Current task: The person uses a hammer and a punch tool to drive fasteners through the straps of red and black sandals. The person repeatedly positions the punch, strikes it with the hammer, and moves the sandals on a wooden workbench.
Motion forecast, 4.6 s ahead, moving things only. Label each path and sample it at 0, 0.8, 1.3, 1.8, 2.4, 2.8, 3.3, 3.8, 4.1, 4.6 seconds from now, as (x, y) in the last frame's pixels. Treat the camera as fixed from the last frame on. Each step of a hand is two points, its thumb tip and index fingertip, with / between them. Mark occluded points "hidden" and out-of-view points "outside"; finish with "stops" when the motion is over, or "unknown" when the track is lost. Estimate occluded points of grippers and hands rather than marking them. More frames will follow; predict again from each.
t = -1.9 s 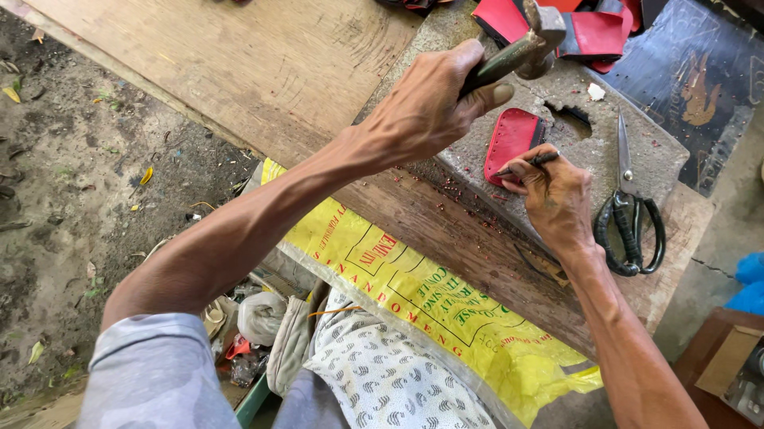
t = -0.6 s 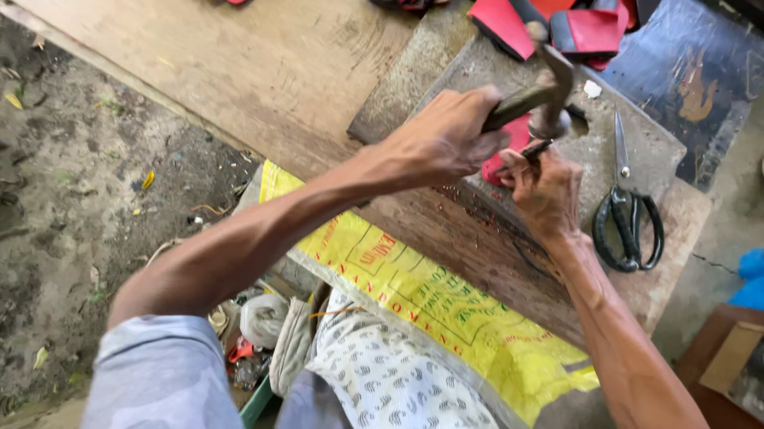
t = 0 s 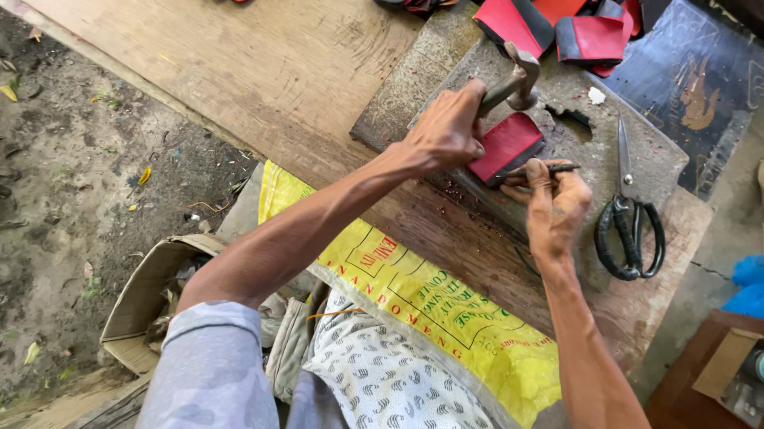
claw hammer: (499, 93) (477, 80) (459, 84) (496, 121) (526, 57) (468, 120) (460, 143) stops
metal punch tool: (543, 169) (506, 152) (503, 150) (497, 151) (490, 144) (514, 143) (545, 142) (523, 159) (522, 157) (516, 161)
left hand: (473, 144)/(472, 113) (455, 113)/(444, 105) (456, 127)/(425, 111) (493, 137)/(467, 123) (502, 109)/(484, 78) (447, 136)/(424, 134) (437, 148)/(424, 141) (434, 160)/(419, 145) (432, 162)/(419, 146) (440, 156)/(419, 152)
right hand: (535, 163)/(529, 169) (495, 149)/(494, 157) (485, 146)/(491, 154) (477, 149)/(483, 149) (474, 151)/(482, 149) (483, 152)/(493, 151) (552, 131)/(537, 140) (512, 157)/(509, 166) (508, 155)/(507, 165) (511, 165)/(503, 167)

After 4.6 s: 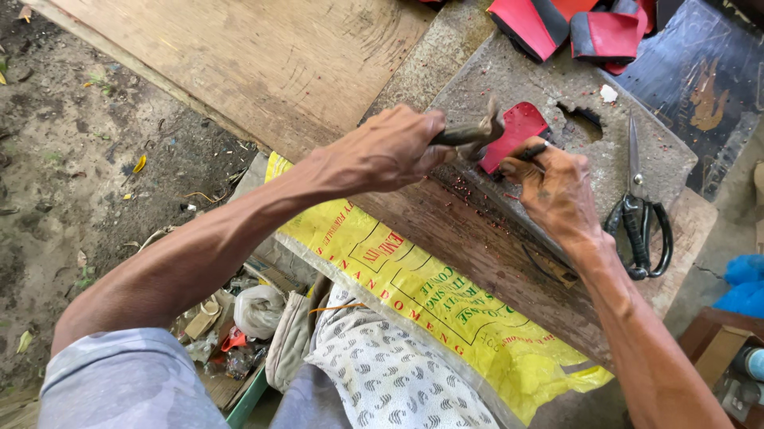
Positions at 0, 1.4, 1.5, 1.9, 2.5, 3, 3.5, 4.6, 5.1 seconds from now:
claw hammer: (463, 136) (530, 126) (521, 106) (509, 111) (512, 119) (508, 92) (455, 108) (500, 95) (518, 99)
red and black sandal strap: (514, 133) (514, 133) (514, 133) (504, 144) (502, 144) (506, 135) (506, 135) (520, 131) (520, 135)
left hand: (449, 149)/(427, 144) (524, 143)/(495, 134) (498, 136)/(468, 139) (473, 148)/(483, 124) (479, 144)/(487, 125) (478, 117)/(483, 108) (424, 136)/(427, 128) (496, 147)/(483, 117) (484, 141)/(495, 107)
right hand: (520, 159)/(512, 160) (506, 159)/(513, 159) (504, 160)/(511, 163) (513, 157)/(518, 159) (520, 153)/(519, 157) (512, 144)/(510, 147) (511, 143)/(512, 152) (518, 155)/(521, 156) (516, 153)/(519, 157)

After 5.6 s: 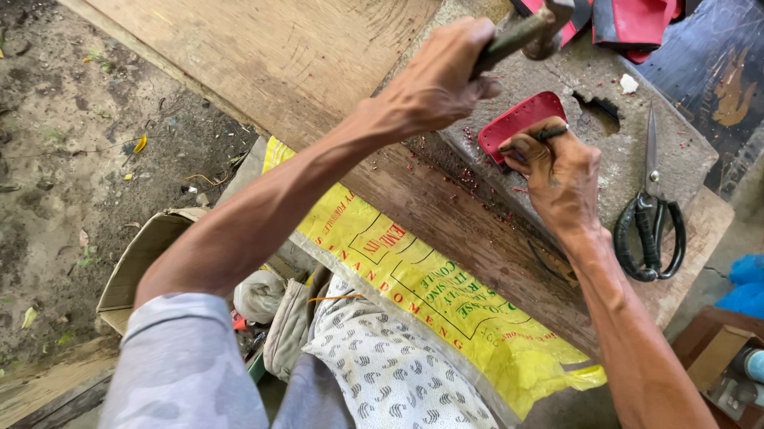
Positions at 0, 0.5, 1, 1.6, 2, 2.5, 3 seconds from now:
claw hammer: (511, 42) (423, 85) (423, 106) (425, 105) (428, 106) (562, 92) (606, 59)
left hand: (497, 83)/(477, 69) (425, 128)/(386, 109) (419, 145)/(390, 124) (419, 144)/(392, 123) (423, 145)/(396, 124) (540, 134)/(517, 109) (562, 115)/(568, 79)

